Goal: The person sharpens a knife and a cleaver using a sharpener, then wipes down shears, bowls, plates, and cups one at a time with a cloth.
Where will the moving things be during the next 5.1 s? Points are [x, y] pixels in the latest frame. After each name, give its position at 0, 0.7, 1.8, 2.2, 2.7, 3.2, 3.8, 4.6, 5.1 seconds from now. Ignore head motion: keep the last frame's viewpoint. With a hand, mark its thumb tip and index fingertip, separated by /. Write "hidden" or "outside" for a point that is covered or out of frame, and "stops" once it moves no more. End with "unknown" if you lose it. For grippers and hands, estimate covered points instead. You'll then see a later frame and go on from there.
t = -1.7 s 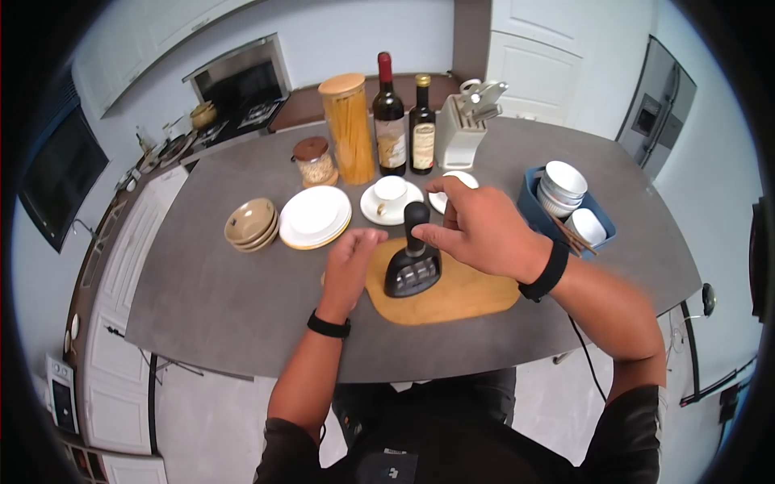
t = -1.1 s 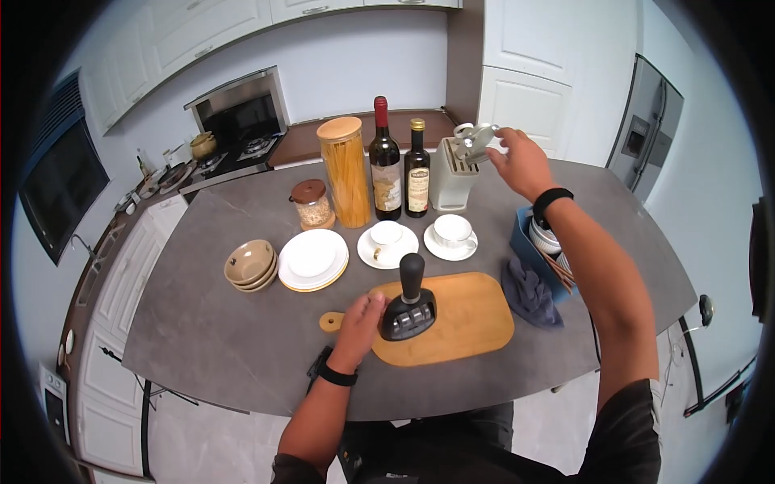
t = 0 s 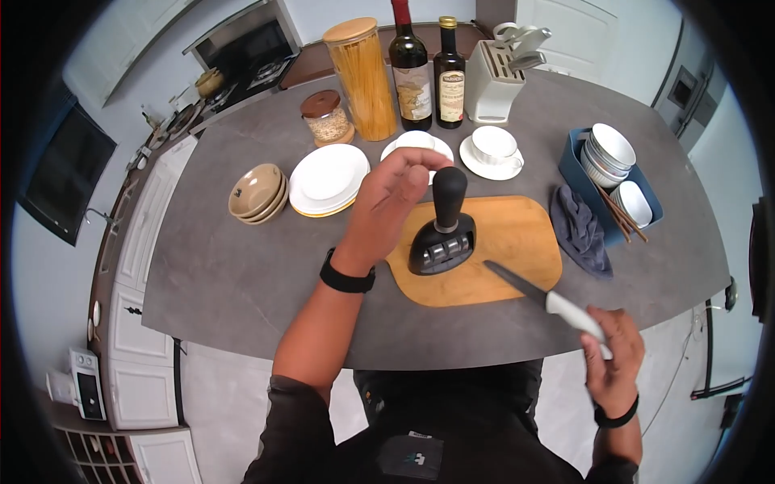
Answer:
small white-handled knife: [549, 301] [473, 297] [454, 272] [450, 263] [452, 266] [464, 276] [456, 263] [458, 267] [479, 286]
black knife sharpener: [443, 235] [449, 245] [451, 242] [454, 237] [455, 240] stops
left hand: [418, 166]/[441, 162] [472, 168]/[480, 191] [464, 159]/[470, 191] [459, 153]/[469, 187] [462, 155]/[470, 190] [467, 156]/[473, 189] [463, 155]/[471, 186] [463, 157]/[474, 190] [466, 158]/[477, 190]
right hand: [582, 336]/[594, 311] [501, 341]/[507, 313] [468, 313]/[458, 267] [461, 304]/[454, 261] [468, 311]/[454, 260] [480, 318]/[467, 271] [473, 304]/[459, 258] [477, 307]/[462, 265] [501, 330]/[487, 284]

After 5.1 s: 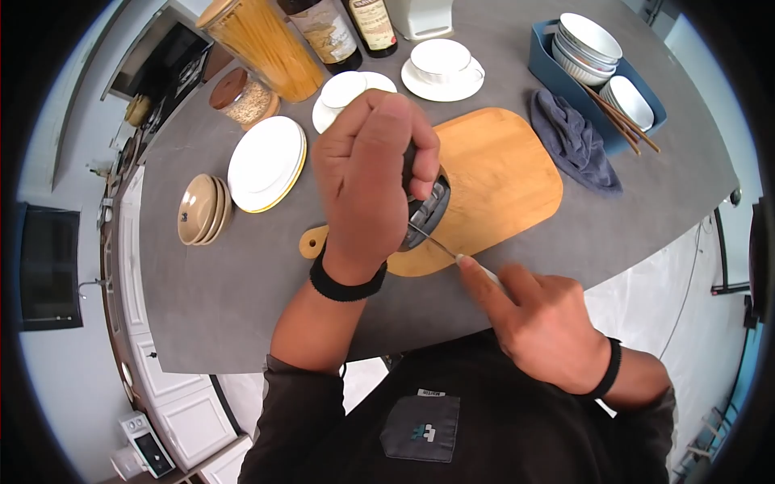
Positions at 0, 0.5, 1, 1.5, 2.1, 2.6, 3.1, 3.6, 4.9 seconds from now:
small white-handled knife: [461, 258] [446, 239] [427, 228] [446, 239] [449, 246] [446, 242] [439, 238] [445, 238] [471, 259]
black knife sharpener: [421, 202] [448, 190] [439, 184] [448, 207] [436, 208] [426, 201] [415, 191] [415, 189] [425, 186]
left hand: [379, 100]/[416, 141] [376, 97]/[414, 141] [386, 97]/[421, 144] [391, 111]/[428, 147] [387, 109]/[424, 143] [396, 104]/[426, 149] stops
right hand: [502, 307]/[470, 256] [483, 293]/[449, 241] [467, 276]/[430, 229] [481, 285]/[444, 238] [488, 294]/[452, 245] [481, 283]/[451, 241] [477, 283]/[442, 237] [483, 286]/[448, 239] [508, 299]/[476, 254]

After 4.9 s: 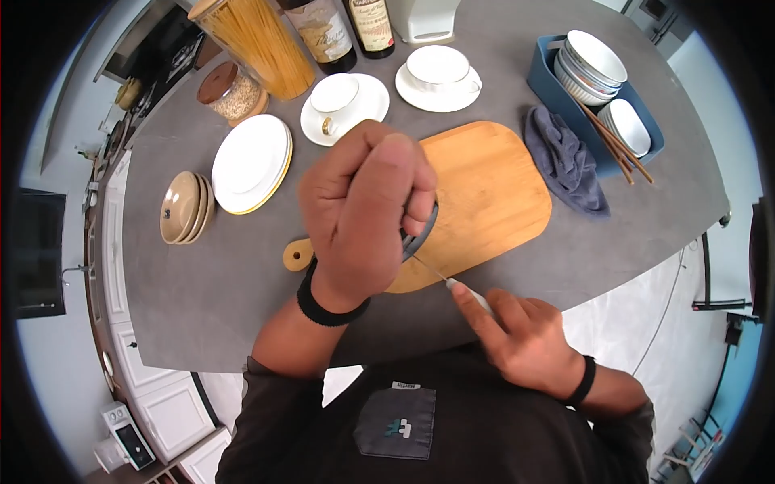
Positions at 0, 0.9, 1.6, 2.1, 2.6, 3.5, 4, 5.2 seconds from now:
small white-handled knife: [452, 283] [449, 281] [418, 255] [431, 267] [421, 259] [410, 253] [412, 255] [401, 243]
black knife sharpener: [412, 229] [420, 232] [403, 214] [395, 211] [402, 220] [395, 214] [379, 221] [395, 217]
left hand: [387, 135]/[411, 181] [380, 135]/[413, 180] [347, 117]/[382, 161] [346, 114]/[381, 158] [351, 118]/[386, 162] [360, 119]/[392, 164] [360, 122]/[390, 164] [360, 114]/[394, 163]
right hand: [487, 323]/[457, 281] [486, 328]/[454, 283] [454, 305]/[422, 257] [464, 320]/[437, 267] [461, 315]/[428, 262] [446, 302]/[409, 252] [450, 302]/[414, 253] [439, 285]/[400, 237]

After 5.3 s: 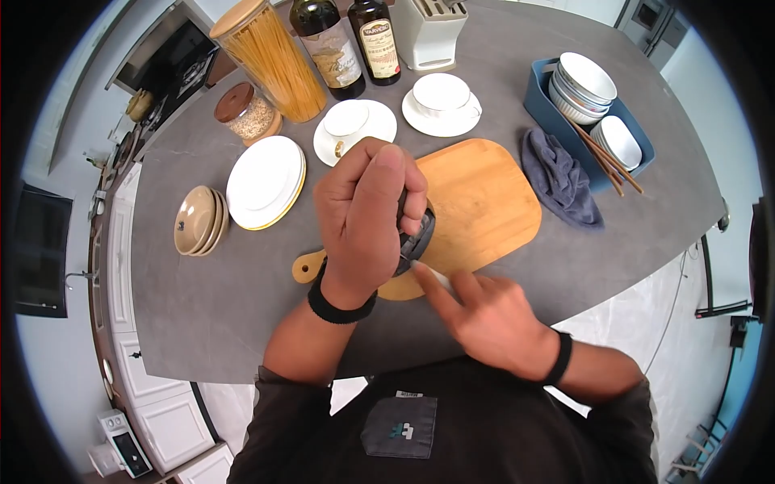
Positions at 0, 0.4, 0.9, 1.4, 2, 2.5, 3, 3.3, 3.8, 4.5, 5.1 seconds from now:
small white-handled knife: [421, 265] [414, 258] [415, 260] [530, 308] outside outside outside outside hidden hidden hidden
large steel-handled knife: outside outside outside outside outside outside outside outside outside [587, 213] [521, 304]
black knife sharpener: [408, 228] [413, 230] [420, 229] [406, 247] [389, 261] [365, 225] [364, 225] [366, 224] hidden hidden [420, 249]
right hand: [459, 305]/[424, 260] [447, 298]/[418, 260] [447, 300]/[420, 262] [559, 340]/[550, 303] [567, 16]/outside outside outside outside outside/[470, 4] [639, 280]/[643, 244] [567, 352]/[562, 323]

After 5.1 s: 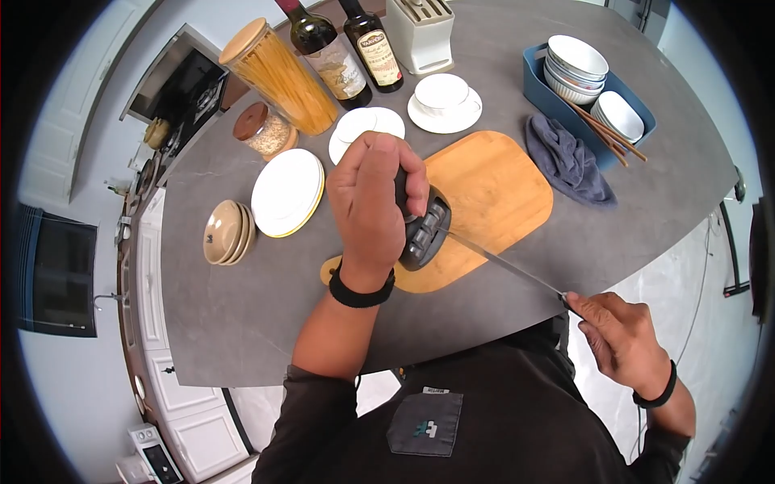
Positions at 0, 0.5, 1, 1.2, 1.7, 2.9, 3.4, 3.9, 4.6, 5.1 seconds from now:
large steel-handled knife: [533, 278] [517, 274] [460, 246] [439, 226] [470, 257] [433, 232] [414, 229] [446, 240] [480, 259] [468, 253]
black knife sharpener: [421, 224] [425, 213] [430, 202] [433, 201] [374, 199] [394, 206] [381, 199] [376, 197] [372, 191] [378, 203]
right hand: [586, 326]/[575, 293] [579, 325]/[563, 288] [524, 303]/[488, 254] [477, 265]/[445, 227] [527, 299]/[508, 273] [476, 269]/[449, 236] [452, 256]/[436, 230] [481, 275]/[458, 241] [538, 312]/[518, 274] [528, 300]/[503, 266]

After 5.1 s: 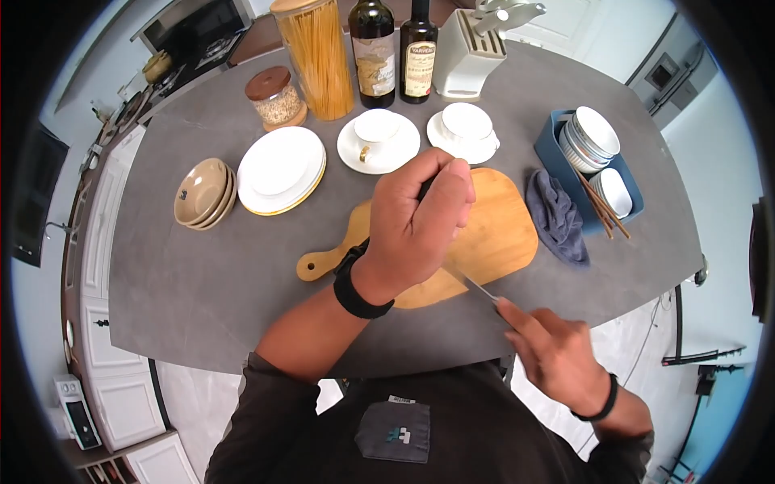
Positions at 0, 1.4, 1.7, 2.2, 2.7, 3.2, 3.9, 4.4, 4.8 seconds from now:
large steel-handled knife: [473, 284] [457, 256] [497, 300] [448, 258] [441, 253] [490, 302] [494, 303] [447, 259] [475, 286]
black knife sharpener: [427, 220] [461, 238] [459, 232] [470, 242] [456, 242] [441, 231] [461, 240] [471, 249] [453, 249]
left hand: [454, 163]/[463, 200] [452, 161]/[462, 198] [455, 160]/[461, 198] [459, 164]/[467, 203] [456, 166]/[466, 202] [457, 169]/[466, 205] [459, 168]/[465, 204] [463, 170]/[473, 206] [473, 179]/[475, 212]
right hand: [515, 337]/[505, 304] [513, 321]/[486, 268] [558, 368]/[541, 321] [491, 311]/[477, 273] [470, 298]/[457, 259] [534, 357]/[524, 319] [542, 361]/[532, 323] [479, 302]/[467, 267] [518, 338]/[505, 300]

